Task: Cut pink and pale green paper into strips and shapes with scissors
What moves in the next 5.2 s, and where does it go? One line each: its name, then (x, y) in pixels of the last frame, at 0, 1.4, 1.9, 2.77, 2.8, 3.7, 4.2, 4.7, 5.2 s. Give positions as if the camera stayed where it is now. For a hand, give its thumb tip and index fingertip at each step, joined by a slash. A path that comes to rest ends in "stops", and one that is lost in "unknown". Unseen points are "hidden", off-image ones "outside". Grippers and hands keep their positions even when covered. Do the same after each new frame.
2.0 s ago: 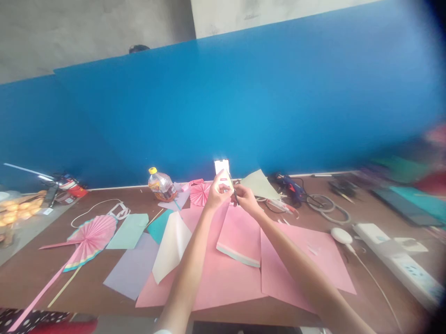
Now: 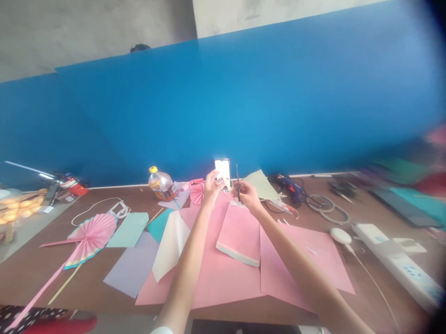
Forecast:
black-handled scissors: (238, 185) (239, 184) (238, 185) (232, 197) stops
pale green paper strip: (222, 178) (223, 175) (223, 176) (210, 171) stops
left hand: (225, 182)/(217, 171) (231, 187)/(226, 173) (231, 188)/(223, 171) (220, 183)/(207, 162) (220, 183)/(207, 162) (221, 183)/(210, 164) stops
right hand: (233, 192)/(234, 185) (233, 192)/(234, 184) (233, 192)/(234, 185) (229, 202)/(227, 197) stops

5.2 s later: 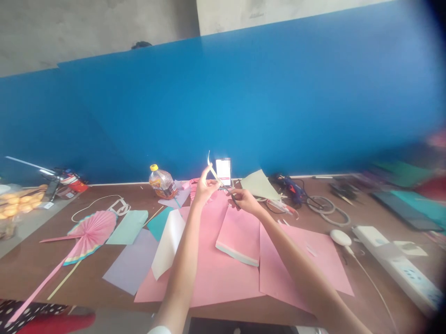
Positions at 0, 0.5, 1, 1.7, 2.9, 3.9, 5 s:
pale green paper strip: (213, 172) (215, 172) (216, 173) (216, 172) (218, 171) (222, 171) (223, 172)
left hand: (222, 184)/(211, 164) (222, 186)/(213, 165) (222, 186)/(213, 166) (223, 185)/(215, 166) (229, 185)/(217, 166) (233, 188)/(222, 167) (235, 189)/(222, 167)

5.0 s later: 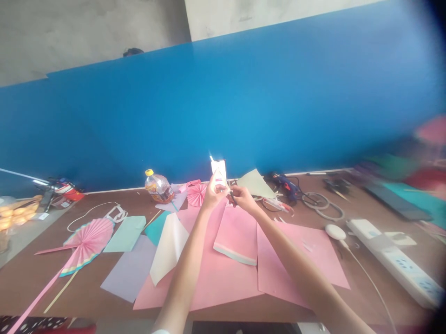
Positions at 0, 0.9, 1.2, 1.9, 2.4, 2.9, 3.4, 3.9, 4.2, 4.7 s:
black-handled scissors: (231, 193) (231, 194) (231, 194) (248, 179) (247, 179) (245, 179) (242, 181) (245, 179) (235, 191) (233, 194)
pale green paper strip: (218, 173) (219, 174) (216, 174) (225, 184) (234, 183) (234, 184) (233, 186) (230, 185) (220, 183) (221, 184)
left hand: (230, 190)/(217, 169) (229, 191)/(218, 170) (226, 189)/(216, 168) (228, 195)/(224, 172) (235, 202)/(235, 178) (233, 189)/(234, 180) (233, 188)/(232, 192) (230, 185)/(230, 188) (220, 181)/(220, 184) (219, 182)/(220, 183)
right hand: (227, 197)/(226, 193) (227, 197)/(226, 193) (226, 197)/(226, 193) (241, 180)/(242, 178) (238, 183)/(242, 178) (238, 185)/(242, 177) (235, 189)/(239, 179) (238, 186)/(241, 180) (232, 195)/(230, 190) (234, 199)/(228, 193)

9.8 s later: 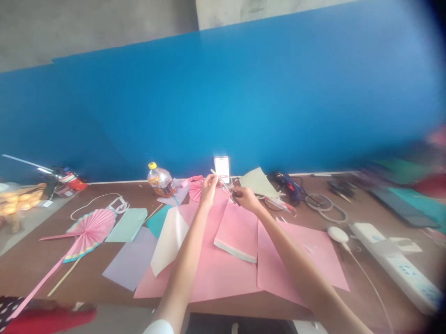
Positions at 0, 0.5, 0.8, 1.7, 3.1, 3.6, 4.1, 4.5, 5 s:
black-handled scissors: (233, 193) (233, 193) (233, 193) (234, 192) (245, 184) (242, 183) (253, 182) (246, 182) (258, 190)
pale green paper strip: (220, 180) (221, 181) (222, 182) (226, 183) (228, 191) (233, 192) hidden hidden hidden
left hand: (218, 177)/(219, 180) (220, 177)/(221, 181) (221, 178)/(222, 181) (224, 180)/(225, 183) (225, 184)/(225, 187) (227, 182)/(227, 184) (249, 217)/(251, 208) (233, 206)/(228, 199) (213, 194)/(205, 186)
right hand: (234, 197)/(228, 193) (234, 198)/(228, 193) (234, 197)/(228, 192) (237, 197)/(229, 191) (240, 188)/(241, 184) (237, 191)/(238, 186) (248, 189)/(248, 184) (242, 188)/(242, 182) (254, 194)/(254, 188)

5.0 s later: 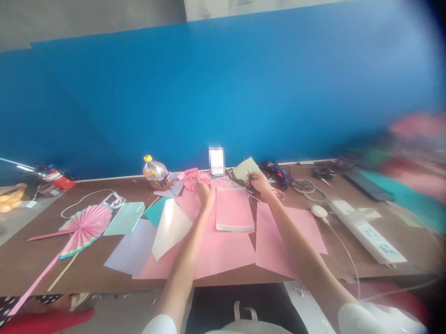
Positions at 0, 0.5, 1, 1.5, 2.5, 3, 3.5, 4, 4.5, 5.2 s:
black-handled scissors: (251, 178) (243, 179) (242, 182) (241, 171) (243, 169) (243, 170) (245, 168) (255, 163) (250, 164) (251, 159)
pink paper with pale green edging: (233, 210) (233, 210) (226, 214) (228, 203) (224, 200) (224, 199) (223, 197) (224, 197) (221, 188) (222, 188)
left hand: (209, 185)/(201, 178) (207, 177)/(205, 176) (219, 193)/(216, 193) (220, 180)/(217, 183) (213, 176)/(214, 169) (224, 174)/(225, 174) (219, 173)/(218, 178) (218, 172)/(216, 179) (210, 166)/(211, 171) (217, 168)/(213, 175)
right hand: (247, 182)/(247, 176) (247, 183)/(243, 181) (248, 191)/(241, 188) (241, 178)/(237, 173) (242, 179)/(239, 173) (241, 179)/(238, 173) (242, 176)/(241, 170) (248, 170)/(245, 162) (243, 172)/(243, 166) (245, 170)/(243, 161)

